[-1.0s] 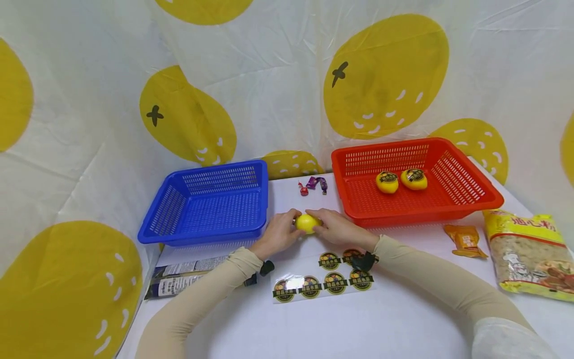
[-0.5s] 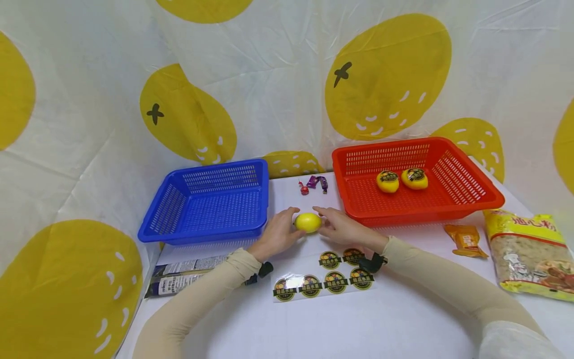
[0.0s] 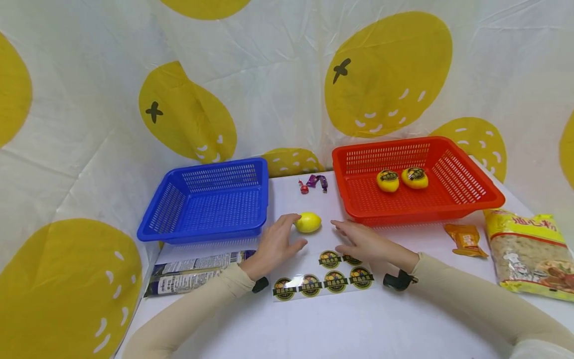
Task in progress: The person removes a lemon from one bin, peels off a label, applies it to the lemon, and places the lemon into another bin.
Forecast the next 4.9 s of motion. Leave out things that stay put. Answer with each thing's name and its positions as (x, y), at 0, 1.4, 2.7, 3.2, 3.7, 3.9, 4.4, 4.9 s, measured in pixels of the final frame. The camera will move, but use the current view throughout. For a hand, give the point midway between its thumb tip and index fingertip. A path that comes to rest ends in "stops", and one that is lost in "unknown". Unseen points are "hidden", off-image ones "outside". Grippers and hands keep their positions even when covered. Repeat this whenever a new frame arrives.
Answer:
round black and gold sticker: (330, 259) (330, 260) (332, 262) (331, 261) (326, 258) (323, 255) (314, 252) (313, 251)
left hand: (310, 230) (336, 257) (337, 259) (335, 258) (331, 255) (328, 252) (319, 248) (317, 247)
right hand: (339, 237) (351, 262) (350, 262) (351, 262) (347, 250) (340, 240) (322, 222) (320, 223)

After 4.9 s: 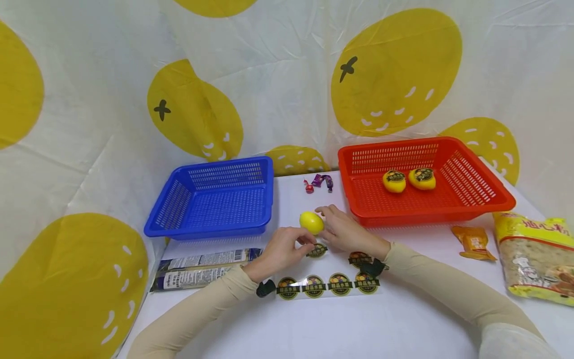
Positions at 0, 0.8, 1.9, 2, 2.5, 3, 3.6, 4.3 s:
round black and gold sticker: (317, 250) (314, 248) (315, 225) stops
left hand: (321, 246) (319, 245) (318, 221) (317, 220) (316, 221) (316, 219) (318, 223) (316, 225)
right hand: (325, 223) (317, 225) (317, 231) (317, 231) (316, 231) (317, 230) (316, 229) (321, 228)

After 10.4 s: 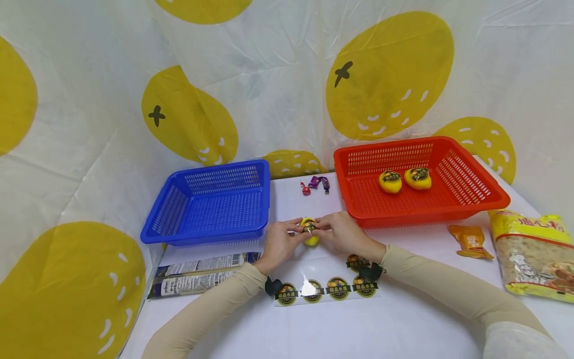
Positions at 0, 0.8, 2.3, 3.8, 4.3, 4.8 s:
round black and gold sticker: (309, 227) (310, 228) (303, 225) (310, 228) (311, 228) (319, 234)

